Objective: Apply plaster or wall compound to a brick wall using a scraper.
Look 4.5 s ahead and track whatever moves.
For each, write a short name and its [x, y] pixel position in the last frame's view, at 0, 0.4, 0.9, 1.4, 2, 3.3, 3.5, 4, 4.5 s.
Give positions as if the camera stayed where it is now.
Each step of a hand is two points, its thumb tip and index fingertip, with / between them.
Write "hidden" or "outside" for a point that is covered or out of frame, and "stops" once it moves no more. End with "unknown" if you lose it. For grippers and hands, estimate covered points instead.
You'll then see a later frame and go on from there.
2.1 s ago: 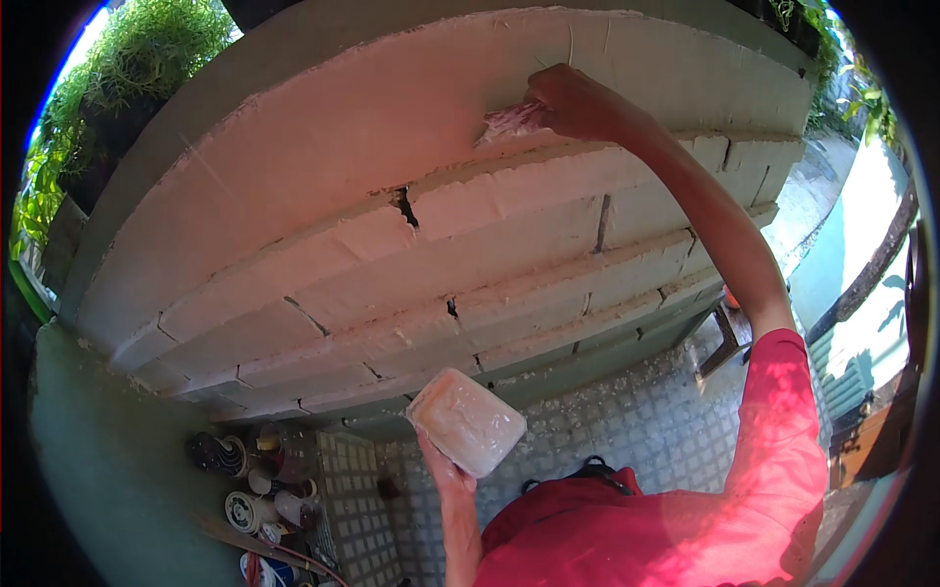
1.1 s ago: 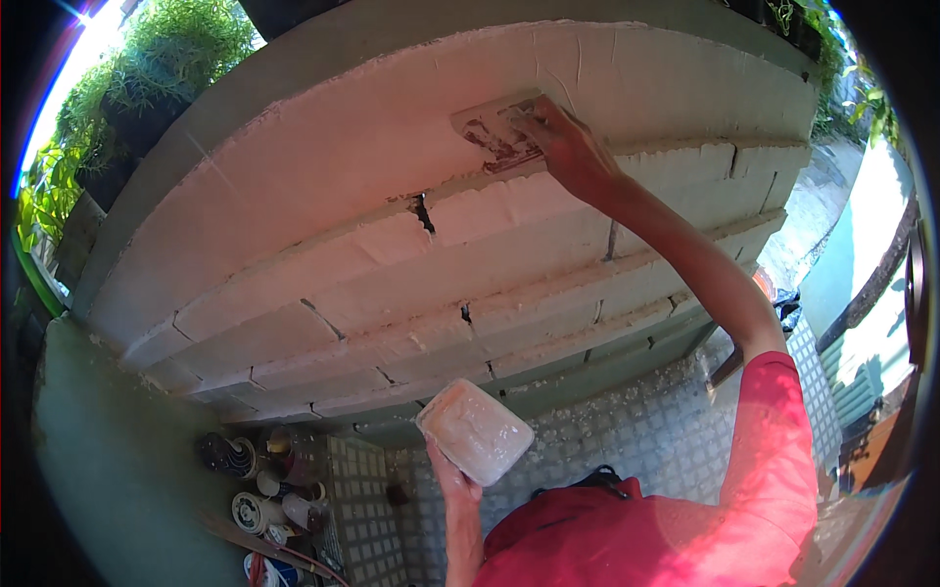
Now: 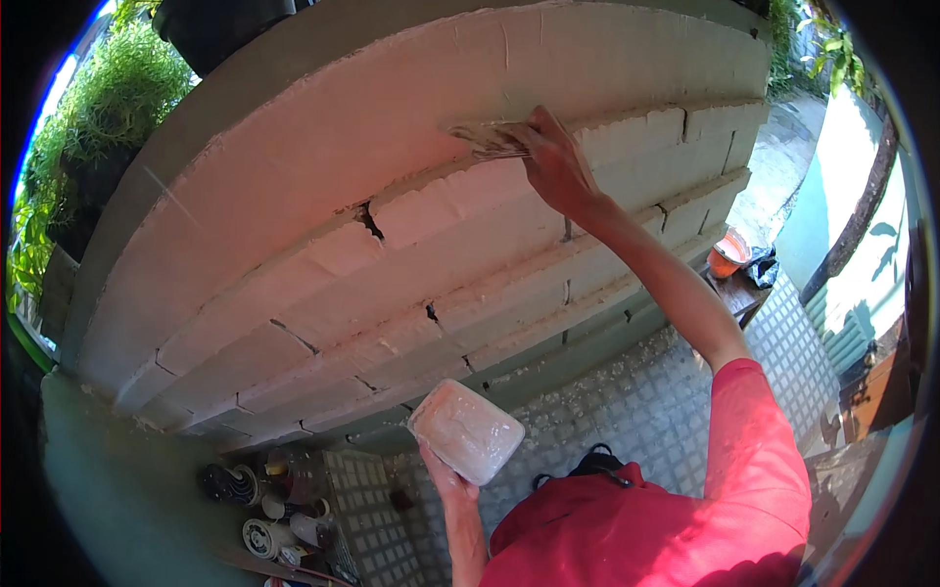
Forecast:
plaster-covered red scraper: [492, 139] [596, 85] [493, 102] [470, 100] [407, 87] [533, 82] [412, 117] [454, 115] [425, 84]
rectangular plastic plaster tub: [467, 431] [482, 421] [495, 422] [476, 417] [463, 412] [431, 430] [425, 433] [425, 445] [419, 454]
left hand: [419, 435]/[436, 413] [434, 426]/[451, 403] [448, 432]/[461, 408] [427, 418]/[443, 397] [415, 409]/[433, 389] [385, 430]/[402, 410] [379, 435]/[397, 413] [380, 443]/[398, 422] [372, 455]/[391, 434]
right hand: [523, 145]/[506, 131] [592, 108]/[593, 105] [501, 143]/[502, 122] [489, 137]/[481, 130] [446, 118]/[427, 97] [548, 113]/[536, 93] [439, 153]/[423, 128] [472, 129]/[458, 123] [440, 104]/[440, 97]

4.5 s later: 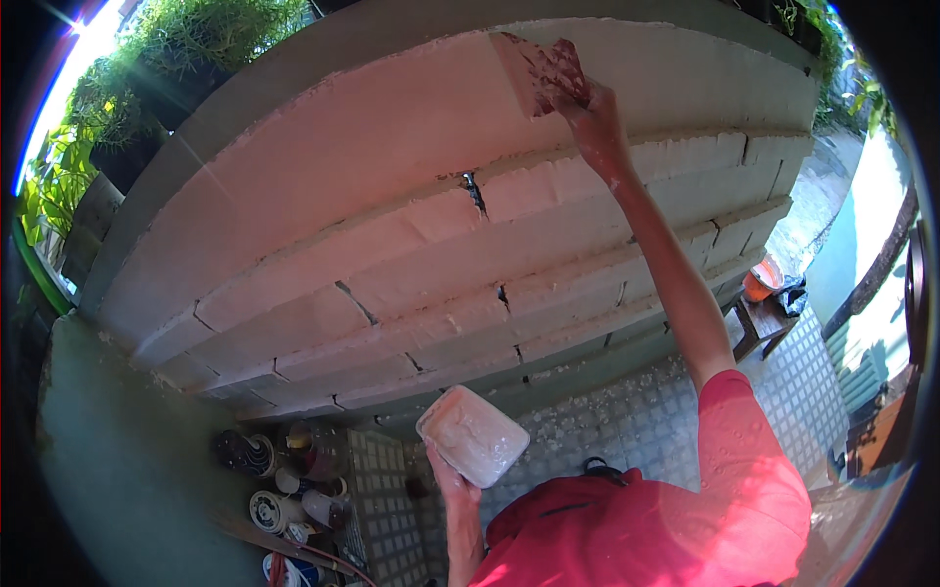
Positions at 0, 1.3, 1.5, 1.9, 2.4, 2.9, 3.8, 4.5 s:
plaster-covered red scraper: [540, 75] [494, 70] [499, 102] [515, 85] [464, 106] [439, 128] [506, 68] [532, 137]
rectangular plastic plaster tub: [474, 436] [475, 433] [480, 438] [478, 441] [480, 442] [467, 450] [469, 462] [465, 459]
left hand: [426, 434]/[446, 413] [430, 430]/[447, 412] [430, 436]/[450, 417] [432, 440]/[451, 421] [431, 441]/[452, 420] [418, 453]/[438, 432] stops
right hand: [554, 95]/[551, 90] [539, 83]/[510, 54] [537, 114]/[509, 91] [553, 101]/[524, 71] [501, 119]/[475, 91] [467, 140]/[447, 116] [545, 87]/[517, 60] [569, 151]/[541, 128]

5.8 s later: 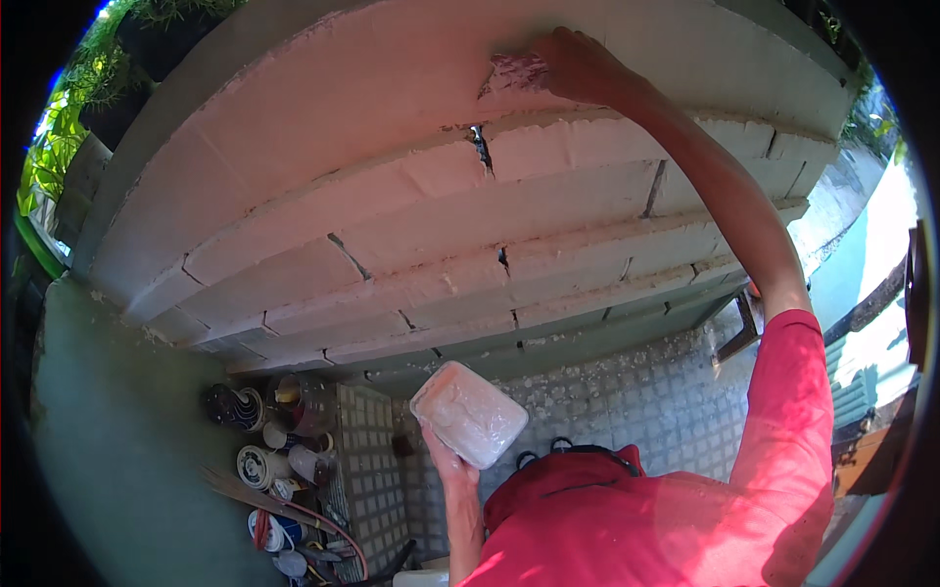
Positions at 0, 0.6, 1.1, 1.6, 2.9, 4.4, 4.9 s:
plaster-covered red scraper: [514, 73] [576, 64] [549, 82] [469, 100] [473, 51] [628, 68] [623, 53]
rectangular plastic plaster tub: [468, 414] [473, 396] [480, 389] [480, 398] [428, 399] [441, 379] [439, 383]
left hand: [420, 415]/[439, 392] [427, 399]/[442, 377] [431, 392]/[447, 370] [433, 406]/[450, 385] [378, 399]/[401, 379] [393, 368]/[417, 352] [391, 376]/[413, 359]
right hand: [548, 75]/[536, 59] [588, 60]/[578, 34] [599, 72]/[567, 78] [472, 89]/[477, 69] [487, 42]/[494, 23] [660, 82]/[678, 94] [615, 75]/[619, 68]

